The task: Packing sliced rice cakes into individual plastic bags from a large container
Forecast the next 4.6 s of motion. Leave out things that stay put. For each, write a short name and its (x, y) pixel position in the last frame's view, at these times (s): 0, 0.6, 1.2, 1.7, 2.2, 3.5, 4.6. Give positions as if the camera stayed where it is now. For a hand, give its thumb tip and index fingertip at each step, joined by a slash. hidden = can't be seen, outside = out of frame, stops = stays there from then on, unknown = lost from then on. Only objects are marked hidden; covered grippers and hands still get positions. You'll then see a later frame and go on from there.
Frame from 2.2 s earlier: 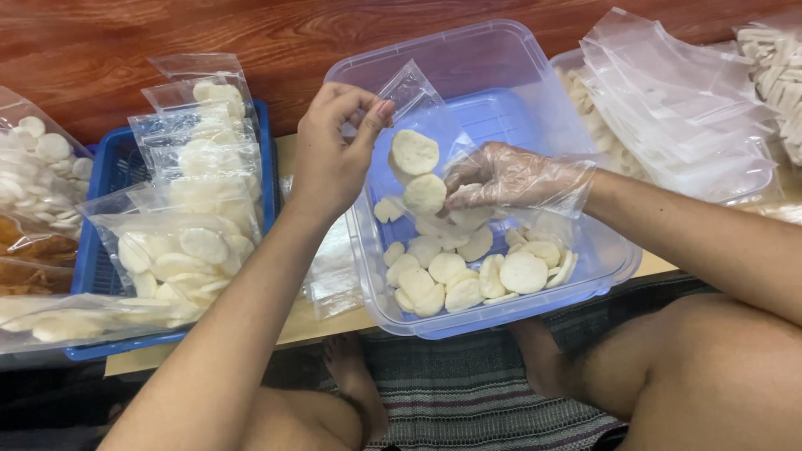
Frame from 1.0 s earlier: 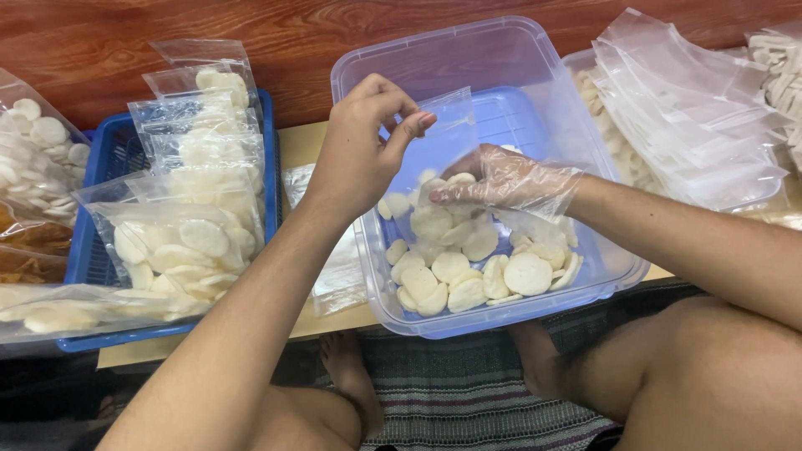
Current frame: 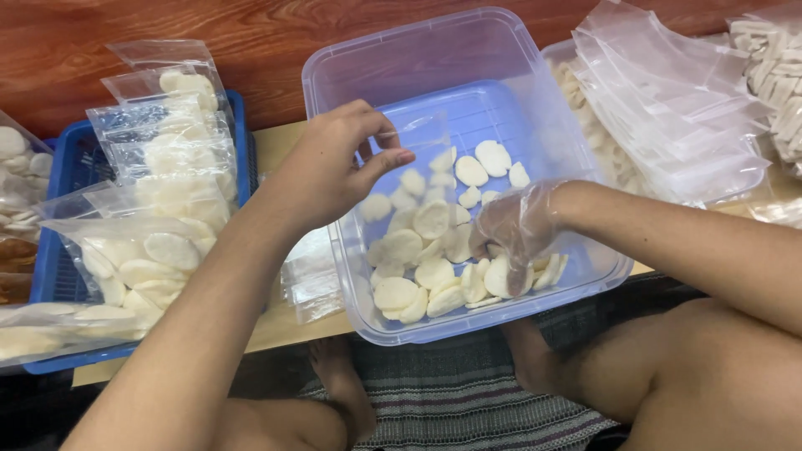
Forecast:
round white rice cake slice: (503, 276) (489, 246) (497, 248) (457, 82) (429, 203) (390, 199) (397, 193)
left hand: (402, 156)/(389, 154) (406, 162)/(395, 156) (406, 170)/(398, 170) (418, 178)/(404, 183) (421, 186)/(414, 185) (396, 155)/(393, 147) (397, 148)/(387, 144)
right hand: (512, 291)/(492, 262) (501, 253)/(485, 222) (493, 254)/(491, 240) (473, 90)/(478, 79) (441, 147)/(434, 148) (515, 262)/(469, 216) (494, 276)/(483, 250)

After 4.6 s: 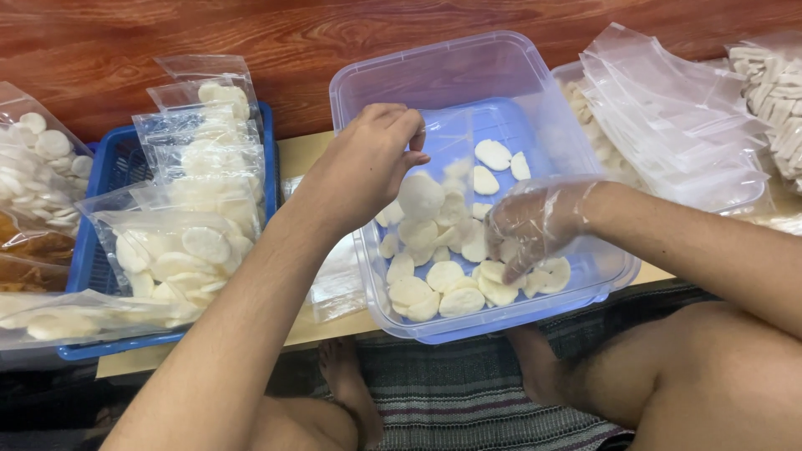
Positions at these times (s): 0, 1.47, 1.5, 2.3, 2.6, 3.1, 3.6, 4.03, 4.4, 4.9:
clear zip bag being filled with rice cake slices: (430, 198) (438, 221) (437, 221) (444, 151) (452, 145) (454, 160) (459, 148) (433, 201) (441, 229) (416, 186)
round white rice cake slice: (421, 195) (434, 221) (433, 220) (436, 155) (442, 143) (438, 169) (448, 156) (424, 199) (436, 225) (402, 195)
round white rice cake slice: (499, 272) (454, 165) (453, 165) (459, 128) (462, 117) (458, 145) (471, 135) (439, 180) (448, 203) (413, 171)
left hand: (420, 157)/(411, 153) (442, 194)/(423, 182) (442, 194)/(422, 182) (438, 173)/(385, 107) (455, 215)/(424, 146) (446, 219)/(432, 169) (455, 222)/(431, 160) (432, 156)/(421, 111) (427, 164)/(409, 168) (390, 126)/(379, 145)
right hand: (507, 280)/(496, 256) (475, 152)/(451, 141) (474, 153)/(449, 144) (459, 147)/(449, 153) (472, 113)/(455, 111) (461, 122)/(449, 114) (484, 111)/(469, 101) (450, 169)/(432, 136) (535, 95)/(437, 134) (486, 249)/(473, 222)

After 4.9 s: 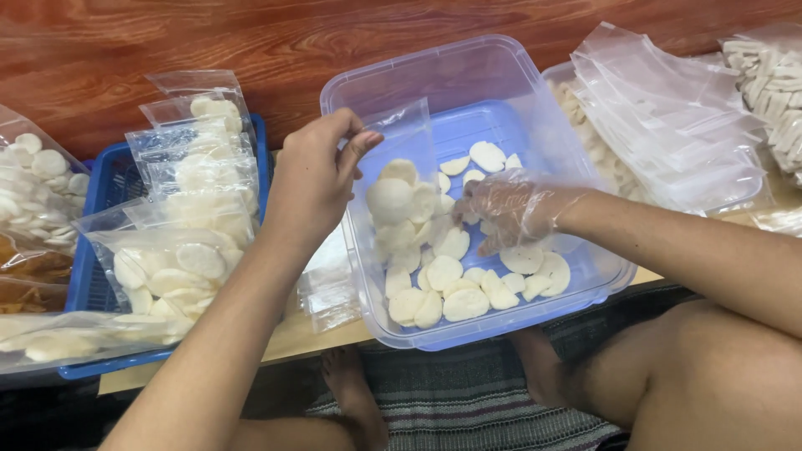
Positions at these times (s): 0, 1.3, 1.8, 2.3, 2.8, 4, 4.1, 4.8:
clear zip bag being filled with rice cake slices: (403, 190) (427, 229) (413, 243) (415, 236) (416, 239) (429, 164) (433, 165) (428, 201)
round white rice cake slice: (390, 199) (417, 232) (403, 239) hidden hidden hidden hidden hidden
round white rice cake slice: (400, 175) (431, 207) (417, 219) hidden hidden hidden hidden hidden
oval white rice cake slice: hidden (414, 149) (401, 174) (409, 208) (411, 220) (411, 151) (414, 152) (419, 176)
left hand: (375, 131)/(365, 150) (414, 200)/(396, 187) (380, 214)/(357, 197) (386, 218)/(371, 197) (401, 226)/(395, 209) (427, 231)/(409, 161) (429, 232)/(414, 165) (423, 186)/(413, 159)
right hand: (480, 249)/(466, 222) (429, 160)/(410, 133) (411, 176)/(411, 144) (438, 219)/(412, 164) (434, 207)/(434, 192) (436, 135)/(425, 114) (439, 134)/(428, 117) (448, 140)/(441, 145)

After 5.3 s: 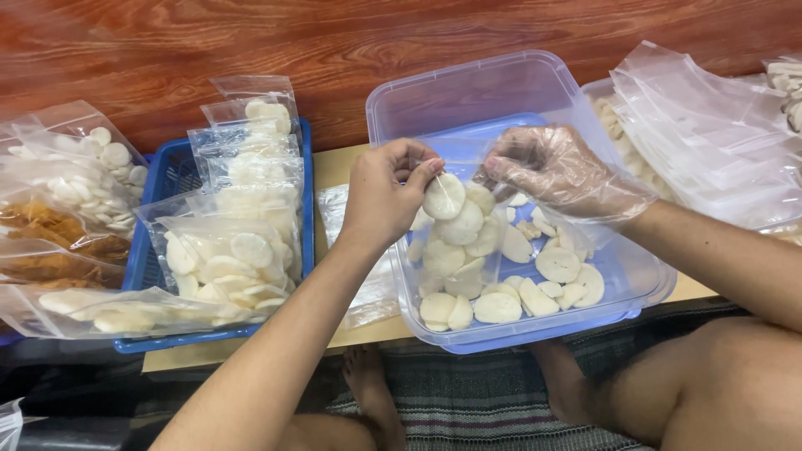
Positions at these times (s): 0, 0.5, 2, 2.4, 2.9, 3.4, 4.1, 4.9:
clear zip bag being filled with rice cake slices: (460, 225) (459, 233) (345, 180) (324, 202) (263, 255) (276, 249) (254, 252) (254, 252)
clear zip bag full of rice cake slices: (226, 262) (226, 262) (226, 262) (243, 272) (235, 304) (164, 293) (203, 268) (203, 268)
oval white rice cake slice: (442, 197) (443, 215) (332, 162) (307, 183) (248, 244) (243, 244) (237, 242) (237, 242)
left hand: (435, 164)/(436, 159) (448, 191)/(448, 181) (273, 331)/(212, 202) (190, 283)/(202, 276) (157, 288)/(156, 196) (246, 285)/(240, 225) (390, 304)/(380, 250) (369, 299)/(380, 260)
right hand: (481, 162)/(482, 171) (486, 179)/(481, 189) (351, 179)/(348, 149) (309, 171)/(300, 169) (255, 258)/(251, 236) (290, 285)/(273, 235) (421, 183)/(403, 179) (472, 231)/(464, 228)

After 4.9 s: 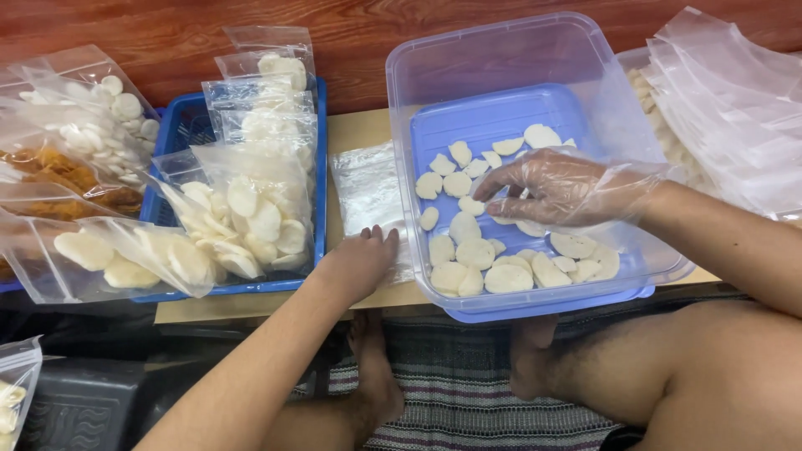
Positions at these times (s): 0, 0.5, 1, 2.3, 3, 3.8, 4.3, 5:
empty clear zip bag: (371, 200) (376, 206) (376, 202) (378, 227) (475, 118) (514, 161) (603, 198) (562, 216)
left hand: (376, 270)/(389, 232) (382, 264)/(384, 255) (385, 252)/(395, 233) (375, 204)/(375, 205) (347, 102)/(357, 119) (623, 248)/(601, 89) (616, 266)/(611, 128) (556, 290)/(561, 140)
right hand: (492, 202)/(482, 201) (496, 246)/(491, 238) (515, 266)/(512, 250) (519, 319)/(508, 292) (525, 110)/(474, 109) (568, 142)/(572, 146) (591, 191)/(580, 174) (585, 252)/(570, 217)

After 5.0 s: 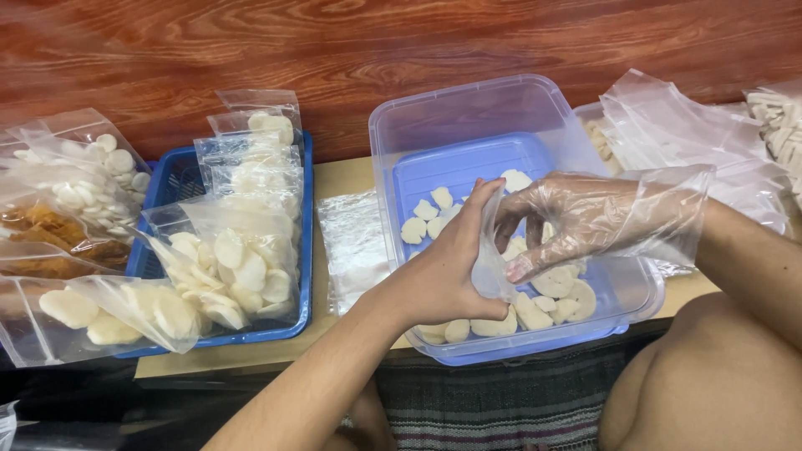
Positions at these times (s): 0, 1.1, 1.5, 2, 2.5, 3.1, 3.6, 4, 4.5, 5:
empty clear zip bag: (493, 251) (490, 266) (494, 256) (488, 229) (489, 212) (442, 175) (437, 163) (432, 156) (432, 155) (435, 150)
left hand: (498, 316)/(495, 183) (485, 325)/(501, 188) (488, 319)/(494, 180) (523, 279)/(474, 169) (502, 262)/(479, 158) (461, 209)/(431, 137) (456, 195)/(424, 123) (453, 192)/(422, 121) (453, 191)/(423, 124) (456, 183)/(421, 109)
right hand: (516, 281)/(509, 250) (519, 292)/(505, 266) (506, 258)/(506, 259) (494, 236)/(516, 247) (521, 199)/(543, 214) (485, 208)/(492, 177) (468, 206)/(468, 202) (462, 233)/(436, 246) (448, 257)/(442, 277) (451, 222)/(450, 219)

